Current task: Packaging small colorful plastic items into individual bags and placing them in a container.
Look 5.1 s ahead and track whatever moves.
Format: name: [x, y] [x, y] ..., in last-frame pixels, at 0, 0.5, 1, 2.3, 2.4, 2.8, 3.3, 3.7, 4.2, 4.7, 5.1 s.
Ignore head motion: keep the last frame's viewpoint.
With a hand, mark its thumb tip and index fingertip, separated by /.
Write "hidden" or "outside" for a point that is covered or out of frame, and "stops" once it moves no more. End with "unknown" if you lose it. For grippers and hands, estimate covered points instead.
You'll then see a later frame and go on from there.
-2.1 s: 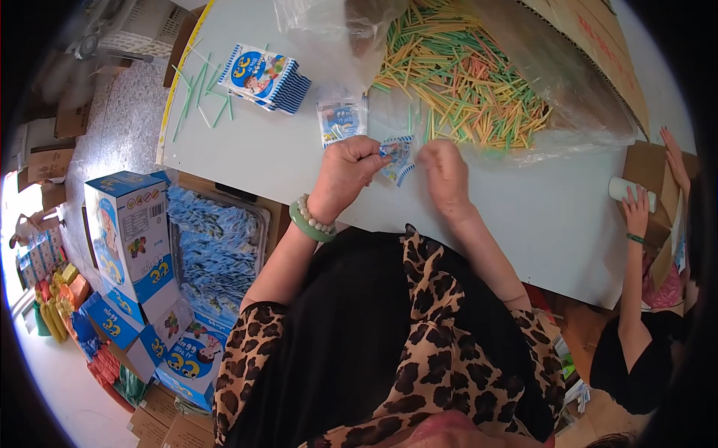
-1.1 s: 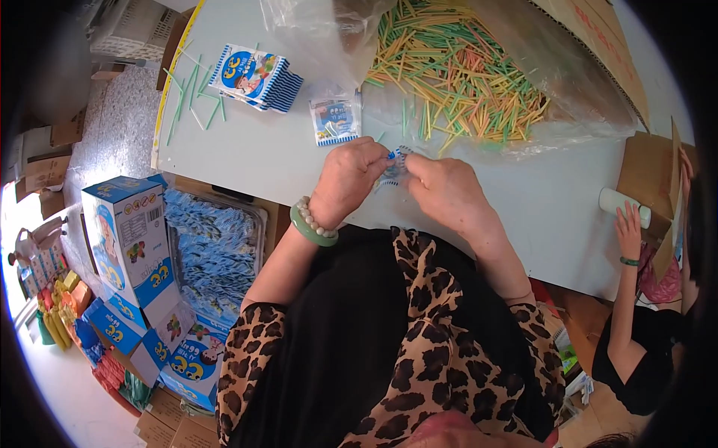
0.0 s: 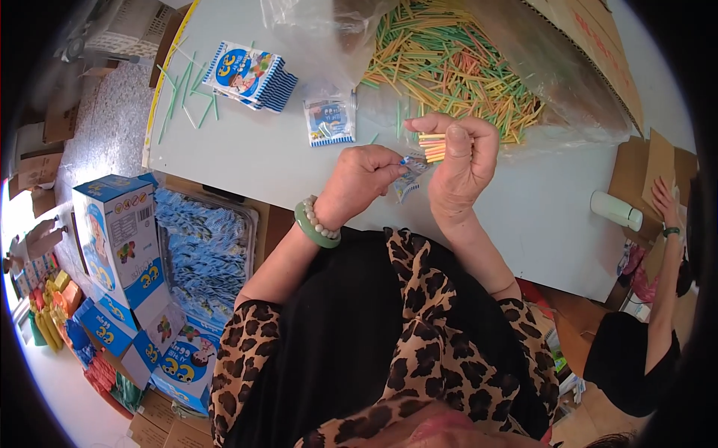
small blue and clear plastic bag: [408, 177] [407, 176] [404, 175] [385, 152] [391, 161] [367, 176] [339, 166] [252, 146] stops
bunch of colorful plastic sticks: [433, 147] [427, 156] [422, 158] [379, 155] hidden hidden hidden hidden hidden hidden hidden
left hand: [402, 170]/[401, 171] [399, 168]/[400, 173] [398, 170]/[403, 167] [382, 169]/[384, 142] [380, 170]/[381, 148] [371, 174]/[376, 167] [324, 164]/[327, 170] [237, 135]/[237, 129] [329, 147]/[330, 139] [345, 145]/[344, 139] [348, 144]/[348, 133]
right hand: [456, 126]/[452, 126] [446, 135]/[444, 140] [436, 131]/[431, 140] [405, 167]/[404, 158] [401, 170]/[398, 162] [379, 180]/[379, 171] [345, 178]/[345, 168] [380, 63]/[400, 61] [402, 62]/[412, 58] [368, 81]/[368, 79] [405, 93]/[408, 85]

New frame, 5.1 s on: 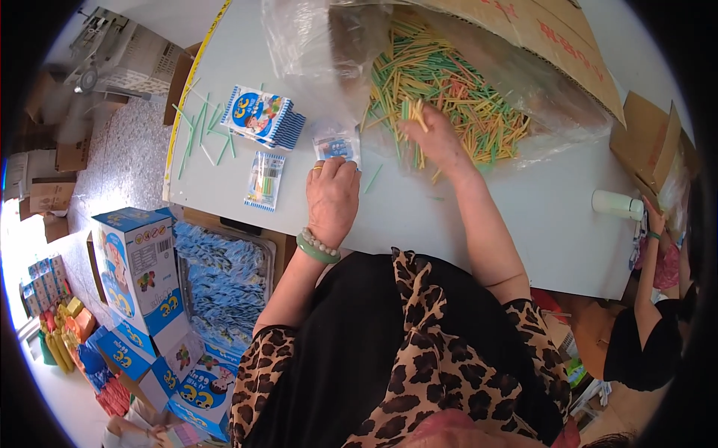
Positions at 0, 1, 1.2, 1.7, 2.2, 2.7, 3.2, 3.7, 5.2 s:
small blue and clear plastic bag: [337, 146] [337, 146] [337, 146] [337, 146] [337, 146] [337, 146] [337, 146] [337, 146] [386, 183]
bunch of colorful plastic sticks: [414, 113] [403, 153] [375, 162] [408, 193] [433, 166] [430, 144] [408, 195] [416, 194] [415, 179]
left hand: [355, 175]/[354, 166] [400, 163]/[396, 138] [375, 167]/[375, 151] [398, 201]/[401, 175] [386, 199]/[388, 176] [381, 203]/[394, 183] [404, 188]/[402, 183] [349, 162]/[325, 153] [381, 179]/[380, 182]
right hand: [403, 124]/[405, 117] [395, 163]/[386, 143] [377, 179]/[365, 156] [397, 194]/[395, 177] [419, 167]/[424, 158] [426, 155]/[430, 151] [403, 194]/[403, 184] [401, 195]/[403, 181] [397, 182]/[399, 174]

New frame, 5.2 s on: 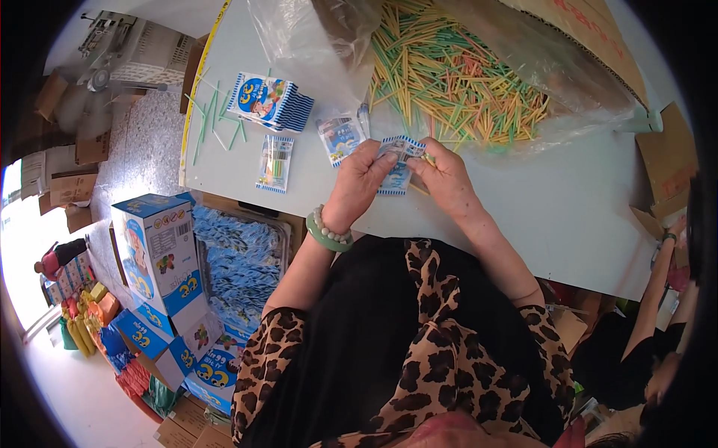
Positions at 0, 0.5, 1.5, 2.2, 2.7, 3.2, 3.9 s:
small blue and clear plastic bag: [397, 164] [400, 173] [421, 173] [424, 176] [422, 179] [413, 181] [406, 180]
bunch of colorful plastic sticks: [427, 160] [426, 161] [450, 147] [439, 153] [434, 157] [423, 167] [417, 166]
left hand: [392, 159]/[392, 163] [397, 170]/[384, 180] [417, 176]/[411, 179] [421, 167]/[422, 165] [418, 167]/[426, 161] [414, 166]/[423, 160] [403, 165]/[413, 159]
right hand: [409, 162]/[411, 155] [406, 163]/[407, 159] [438, 126]/[441, 128] [445, 134]/[420, 139] [461, 126]/[423, 119] [426, 140]/[413, 128] [436, 144]/[406, 138]

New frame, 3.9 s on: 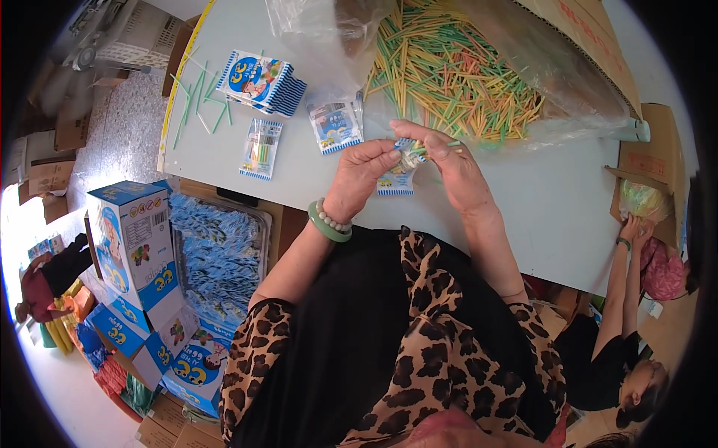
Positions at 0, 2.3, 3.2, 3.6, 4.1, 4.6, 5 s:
small blue and clear plastic bag: [398, 170] [415, 160] [381, 173] [369, 185] [369, 179] [371, 206] [322, 177]
left hand: [396, 155]/[405, 150] [383, 145]/[394, 144] [380, 175]/[387, 161] [378, 181]/[383, 167] [382, 187]/[384, 166] [371, 197]/[384, 184] [326, 174]/[326, 167]
right hand: [435, 135]/[402, 127] [399, 151]/[403, 117] [402, 168]/[394, 162] [380, 185]/[376, 171] [392, 173]/[391, 167] [376, 187]/[374, 178] [375, 203]/[374, 188]

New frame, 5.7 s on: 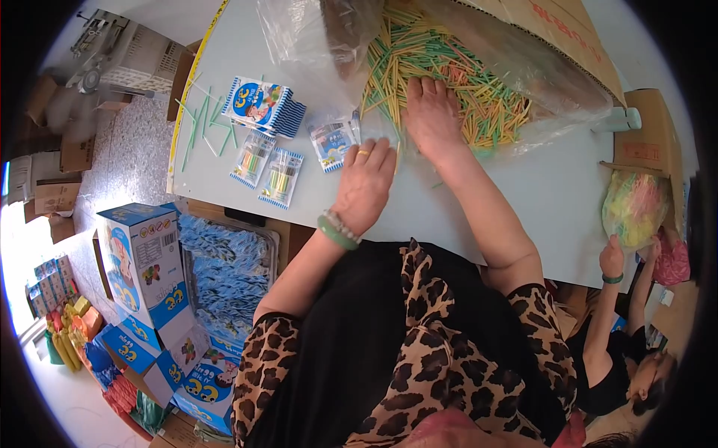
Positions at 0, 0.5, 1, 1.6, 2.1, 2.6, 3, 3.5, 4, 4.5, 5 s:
small blue and clear plastic bag: [333, 143] [333, 143] [333, 143] [333, 143] [333, 143] [333, 143] [333, 143] [333, 143] [338, 144] [360, 161] [369, 157]
bunch of colorful plastic sticks: hidden hidden [456, 76] hidden hidden [415, 116] [411, 126] [405, 116] [409, 114] [390, 141] [408, 139]
left hand: [385, 170]/[391, 151] [383, 154]/[383, 146] [381, 154]/[377, 146] [425, 129]/[425, 104] [410, 133]/[412, 95] [398, 148]/[389, 118] [334, 141]/[304, 144] [327, 134]/[313, 146] [314, 136]/[306, 146] [349, 150]/[351, 149] [357, 156]/[357, 162]
right hand: [410, 107]/[416, 90] [414, 103]/[416, 96] [445, 86]/[454, 72] [385, 131]/[389, 111] [392, 122]/[394, 109] [400, 121]/[404, 113] [395, 124]/[401, 113] [399, 120]/[400, 108] [402, 118]/[402, 106] [372, 148]/[366, 142] [375, 150]/[374, 147]

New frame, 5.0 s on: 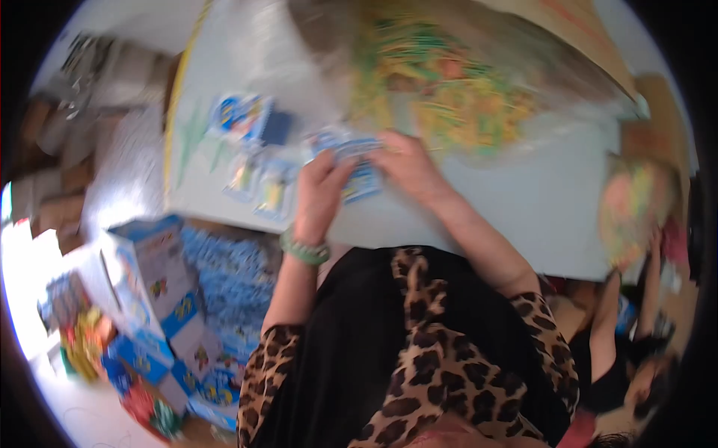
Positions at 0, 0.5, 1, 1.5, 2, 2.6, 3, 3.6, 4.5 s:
small blue and clear plastic bag: [358, 167] [419, 174] [378, 171] [365, 173] [381, 180] [372, 189] [372, 182] [369, 181] [350, 182]
bunch of colorful plastic sticks: [398, 143] [419, 139] [441, 136] [404, 148] [396, 145] [405, 154] [399, 156] [394, 172] [371, 172]
left hand: [347, 164]/[348, 170] [332, 161]/[335, 161] [367, 174]/[351, 184] [375, 175]/[351, 186] [390, 178]/[373, 184] [395, 183]/[382, 187] [394, 179]/[387, 181] [385, 163]/[394, 158] [356, 161]/[369, 160]
right hand: [365, 157]/[364, 153] [354, 180]/[356, 174] [433, 113]/[426, 110] [395, 147]/[394, 142] [387, 128]/[384, 123] [405, 129]/[400, 132] [398, 132]/[391, 139] [402, 148]/[380, 140] [395, 163]/[385, 141]

